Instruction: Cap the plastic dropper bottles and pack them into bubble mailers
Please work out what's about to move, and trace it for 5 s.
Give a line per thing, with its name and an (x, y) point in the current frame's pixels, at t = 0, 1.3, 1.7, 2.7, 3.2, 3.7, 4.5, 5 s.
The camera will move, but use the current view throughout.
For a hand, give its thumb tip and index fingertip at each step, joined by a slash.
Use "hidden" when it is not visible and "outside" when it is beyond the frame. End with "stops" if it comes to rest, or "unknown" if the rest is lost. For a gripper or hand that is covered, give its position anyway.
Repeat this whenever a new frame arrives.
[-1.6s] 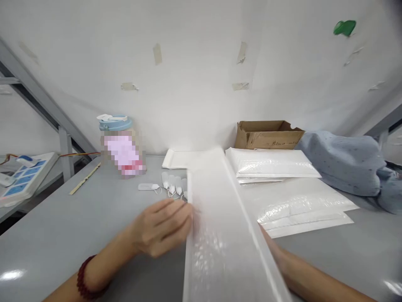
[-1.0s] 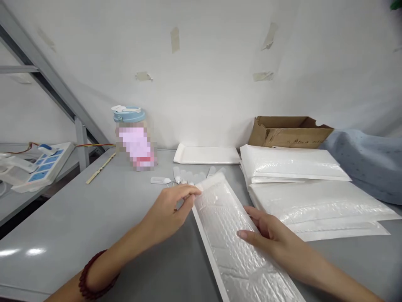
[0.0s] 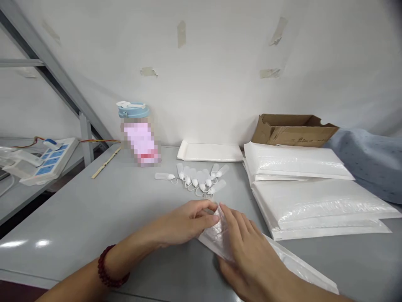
white bubble mailer: (267, 260) (278, 262) (275, 264) (280, 263) (283, 262) (282, 259) (268, 256) (271, 253)
left hand: (220, 213)/(223, 217) (182, 176)/(183, 168) (176, 176)/(177, 175) (219, 228)/(231, 238) unknown
right hand: (228, 253)/(218, 207) (241, 236)/(246, 201) (238, 238)/(242, 203) (237, 247)/(231, 210) (237, 247)/(231, 211) (235, 248)/(230, 211) (238, 253)/(232, 223) (236, 244)/(234, 222)

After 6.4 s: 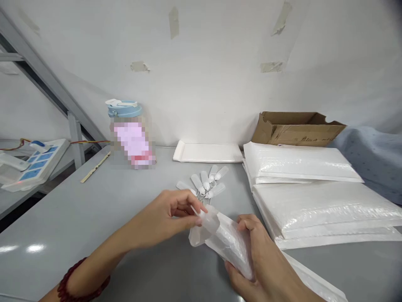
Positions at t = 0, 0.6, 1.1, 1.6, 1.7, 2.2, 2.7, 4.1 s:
white bubble mailer: (270, 268) (271, 271) (271, 273) (248, 276) (241, 277) (232, 282) (231, 282) (235, 240)
left hand: (203, 221)/(201, 218) (211, 232)/(220, 240) (212, 229)/(208, 257) unknown
right hand: (238, 257)/(235, 231) (238, 258)/(235, 234) (238, 262)/(233, 235) (232, 238)/(228, 217) (230, 235)/(230, 246) (232, 240)/(239, 258) (231, 242)/(237, 260) (237, 276)/(220, 233)

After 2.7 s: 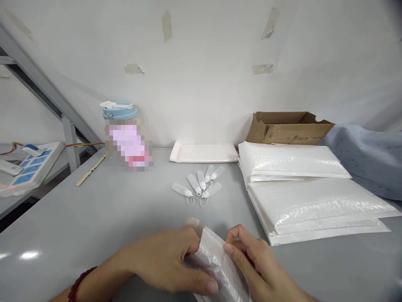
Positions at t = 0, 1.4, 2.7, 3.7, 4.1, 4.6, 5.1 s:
white bubble mailer: (225, 277) (228, 236) (235, 263) (242, 277) (248, 286) (274, 195) (332, 198)
left hand: (219, 290)/(194, 285) (223, 234)/(227, 221) (226, 239)/(225, 241) (208, 241)/(227, 236) (220, 234)/(223, 236) (229, 198)/(218, 212) (286, 186)/(274, 196)
right hand: (225, 239)/(232, 256) (230, 269)/(215, 230) (230, 228)/(218, 227) (240, 225)/(237, 225) (233, 233)/(229, 230) (231, 250)/(219, 254) (219, 279)/(220, 278)

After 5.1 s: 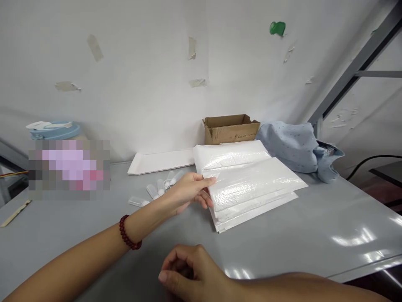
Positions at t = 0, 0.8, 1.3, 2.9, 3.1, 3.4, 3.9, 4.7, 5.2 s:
white bubble mailer: (162, 161) (162, 161) (162, 161) (187, 229) (185, 239) (175, 254) (190, 257) (201, 252) (202, 255)
small plastic dropper bottle: (138, 201) (138, 201) (138, 201) (138, 201) (138, 201) (138, 201) (138, 201) (139, 205) (145, 224)
left hand: (220, 179)/(214, 190) (216, 181)/(213, 196) (166, 170)/(163, 173) (119, 213)/(143, 209) (116, 220)/(149, 221) (123, 224)/(137, 200) (148, 236)/(153, 236) (136, 212)/(146, 204) (147, 226)/(156, 220)
right hand: (152, 278)/(163, 278) (156, 280)/(162, 284) (159, 270)/(165, 274) unknown

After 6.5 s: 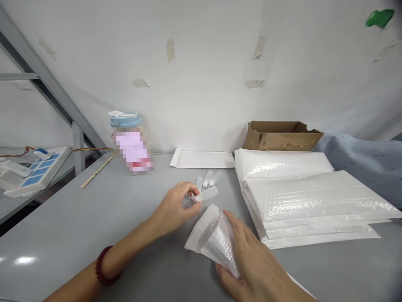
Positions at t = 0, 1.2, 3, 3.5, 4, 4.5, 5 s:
white bubble mailer: (245, 268) (230, 265) (236, 246) (247, 269) outside outside (253, 301)
small plastic dropper bottle: hidden (188, 196) (182, 186) (168, 176) (242, 280) hidden hidden
left hand: (197, 200)/(197, 198) (179, 201)/(192, 194) (173, 183)/(174, 179) (153, 167)/(152, 160) outside (215, 239)/(223, 247) (207, 215)/(213, 227)
right hand: (228, 263)/(220, 211) (228, 270)/(218, 216) (229, 243)/(232, 195) unknown

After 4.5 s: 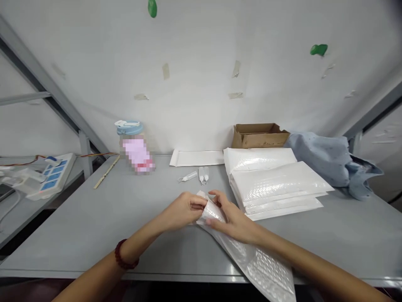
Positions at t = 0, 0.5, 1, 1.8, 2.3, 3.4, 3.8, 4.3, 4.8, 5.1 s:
white bubble mailer: (251, 252) (231, 245) (236, 250) (216, 238) (211, 235) (266, 155) stops
white bubble mailer: (197, 158) (197, 158) (197, 158) (197, 158) (197, 158) (197, 158) (197, 158) (200, 156) (182, 162) (190, 205)
left hand: (207, 213)/(214, 219) (201, 199)/(206, 207) (216, 212)/(198, 204) (204, 197)/(207, 194) (185, 217)/(202, 202) (241, 152)/(238, 153) (194, 154)/(191, 152) (181, 152)/(179, 151) (153, 154)/(153, 154) (172, 171)/(172, 174)
right hand: (211, 216)/(207, 195) (212, 189)/(216, 201) (213, 190)/(215, 200) (213, 191)/(214, 187) (210, 198)/(211, 200) (209, 209)/(206, 215) (266, 166)/(264, 172) (274, 166)/(273, 169) (245, 176)/(239, 173) (198, 211)/(198, 187)

